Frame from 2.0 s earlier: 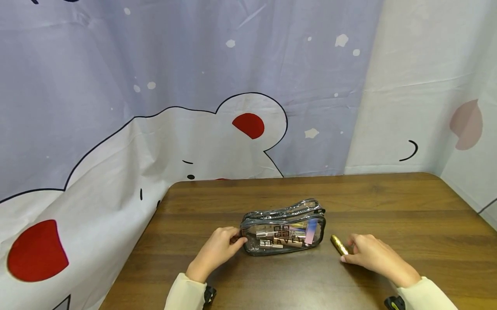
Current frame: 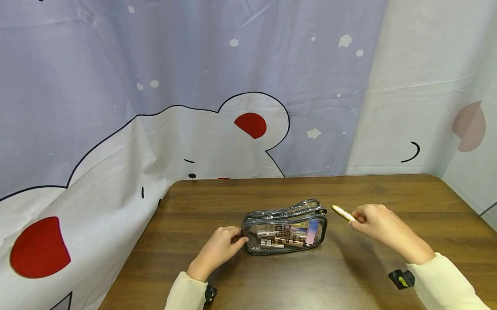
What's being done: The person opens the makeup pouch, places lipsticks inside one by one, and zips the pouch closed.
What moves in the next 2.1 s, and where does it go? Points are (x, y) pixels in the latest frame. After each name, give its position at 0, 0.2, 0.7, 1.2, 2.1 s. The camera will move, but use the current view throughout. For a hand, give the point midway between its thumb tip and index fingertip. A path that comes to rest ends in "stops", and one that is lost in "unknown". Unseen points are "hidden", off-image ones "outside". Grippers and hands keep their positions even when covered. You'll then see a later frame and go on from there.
gold lipstick tube: (343, 214) (340, 205) (319, 200) (305, 207) (301, 215)
right hand: (349, 220) (345, 212) (326, 201) (312, 203) (302, 211)

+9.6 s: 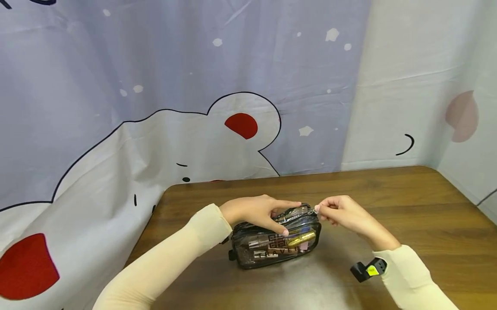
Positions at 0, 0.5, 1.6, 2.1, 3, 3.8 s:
clear makeup pouch with black trim: (276, 239) (295, 232) (292, 233) (291, 233) stops
left hand: (295, 217) (280, 217) (273, 209) (267, 213) (266, 210) (261, 212)
right hand: (317, 211) (331, 204) (313, 207) (310, 207) (274, 216) (274, 217)

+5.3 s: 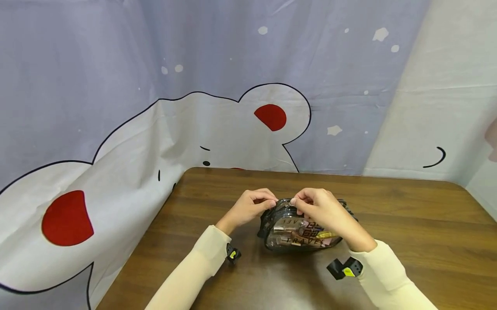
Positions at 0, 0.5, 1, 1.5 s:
clear makeup pouch with black trim: (304, 229) (308, 224) (316, 227) (326, 233)
left hand: (276, 203) (282, 205) (297, 207) (300, 216)
right hand: (292, 202) (309, 194) (323, 196) (331, 198)

